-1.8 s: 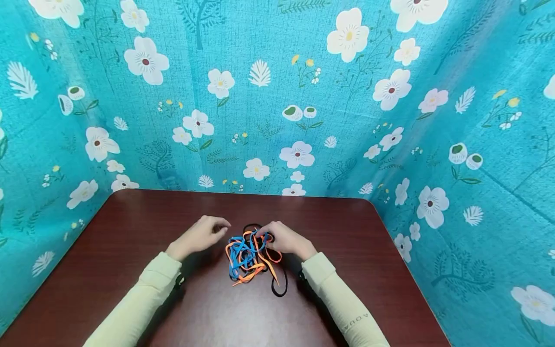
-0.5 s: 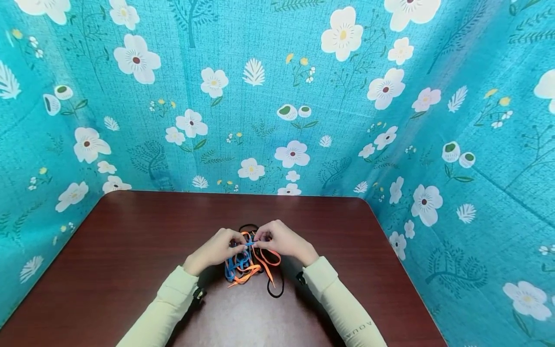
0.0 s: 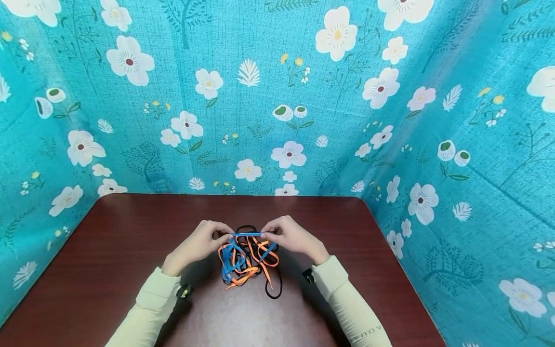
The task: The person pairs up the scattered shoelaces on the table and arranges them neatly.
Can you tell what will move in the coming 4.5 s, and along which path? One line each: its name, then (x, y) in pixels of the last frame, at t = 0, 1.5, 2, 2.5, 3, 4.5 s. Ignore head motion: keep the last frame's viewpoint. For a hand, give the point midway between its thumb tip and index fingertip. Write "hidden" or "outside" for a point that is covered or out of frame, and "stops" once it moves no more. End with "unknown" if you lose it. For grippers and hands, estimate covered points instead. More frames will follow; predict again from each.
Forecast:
blue shoelace: (237, 239) (219, 217) (236, 210) stops
left hand: (238, 238) (198, 218) (181, 210) (170, 207) (161, 205) (159, 207)
right hand: (265, 238) (307, 216) (320, 209) (328, 207) (332, 204) (328, 209)

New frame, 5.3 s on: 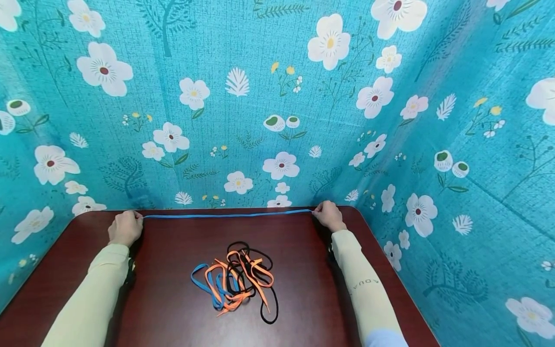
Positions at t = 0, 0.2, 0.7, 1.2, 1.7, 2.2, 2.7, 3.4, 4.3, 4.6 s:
blue shoelace: (208, 286) (208, 286) (208, 286) (208, 286) (208, 286) (210, 291) (212, 290) (214, 280) (196, 262) (196, 258)
left hand: (143, 221) (144, 223) (147, 222) (162, 220) (200, 268) (199, 287) (212, 281) (207, 277) (181, 265) (174, 261)
right hand: (320, 215) (319, 216) (319, 217) (315, 217) (269, 238) (222, 294) (216, 285) (235, 280) (270, 256) (282, 253)

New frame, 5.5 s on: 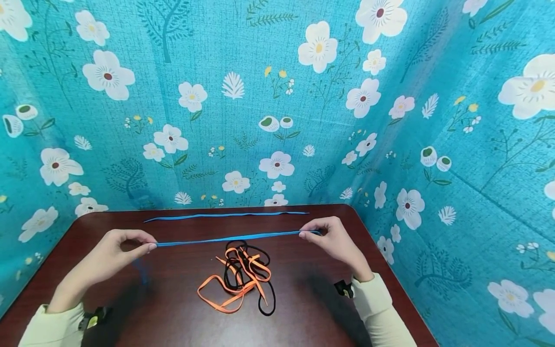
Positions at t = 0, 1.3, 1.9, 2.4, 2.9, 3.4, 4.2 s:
blue shoelace: (204, 242) (221, 235) (225, 229) (229, 233) (229, 236) (230, 238) (229, 231)
left hand: (159, 247) (136, 242) (126, 236) (122, 237) (120, 239) (128, 241) (137, 236)
right hand: (305, 234) (335, 219) (340, 221) (344, 229) (344, 228) (339, 230) (327, 223)

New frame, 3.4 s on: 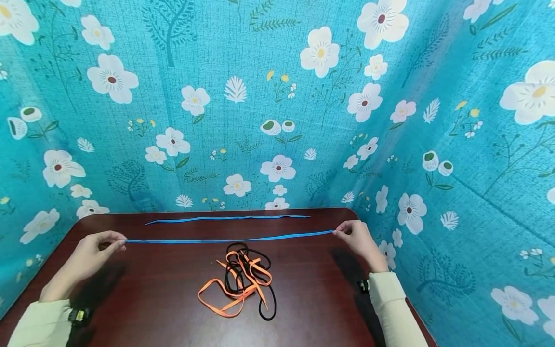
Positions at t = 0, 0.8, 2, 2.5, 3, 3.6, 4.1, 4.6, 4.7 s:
blue shoelace: (231, 241) (230, 234) (231, 224) stops
left hand: (129, 243) (138, 238) (146, 233) (147, 229) (148, 228) (146, 227) (160, 229) (213, 245) (223, 249)
right hand: (341, 234) (328, 227) (323, 226) (322, 224) (322, 223) (322, 224) (306, 229) (269, 257) (268, 261)

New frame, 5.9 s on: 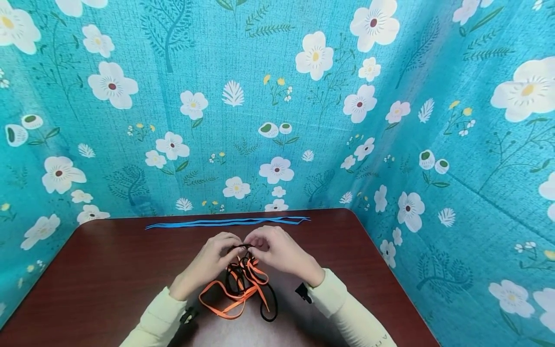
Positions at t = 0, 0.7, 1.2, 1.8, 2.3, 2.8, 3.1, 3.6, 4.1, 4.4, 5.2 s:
black shoelace: (241, 258) (234, 251) (219, 243) (209, 243) (199, 242) (192, 238) (191, 237) (190, 230) (194, 227) (198, 226) (209, 226)
left hand: (248, 251) (223, 240) (211, 246) (201, 249) (191, 247) (182, 244) (179, 241) (168, 234) (159, 231) (151, 230) (129, 228)
right hand: (251, 249) (257, 251) (272, 236) (293, 227) (310, 221) (323, 220) (327, 219) (336, 218) (345, 214) (352, 213) (366, 216)

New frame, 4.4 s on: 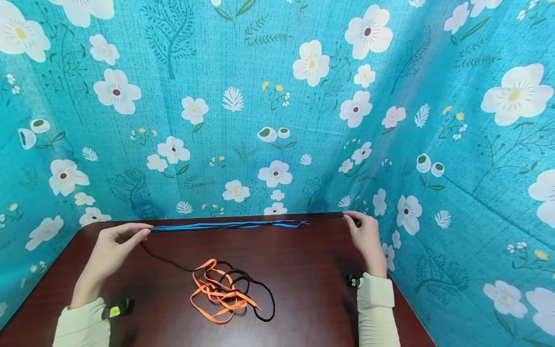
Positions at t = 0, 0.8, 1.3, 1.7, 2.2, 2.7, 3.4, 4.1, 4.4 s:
black shoelace: (198, 227) (209, 227) (215, 228) (224, 231) (231, 234) (231, 235) (229, 238) stops
left hand: (152, 231) (130, 229) (121, 227) (110, 232) (89, 234) (85, 241) (80, 243) (82, 247) (81, 248)
right hand: (348, 215) (363, 218) (369, 219) (375, 220) (378, 220) (379, 218) (374, 222) (372, 229) (371, 230)

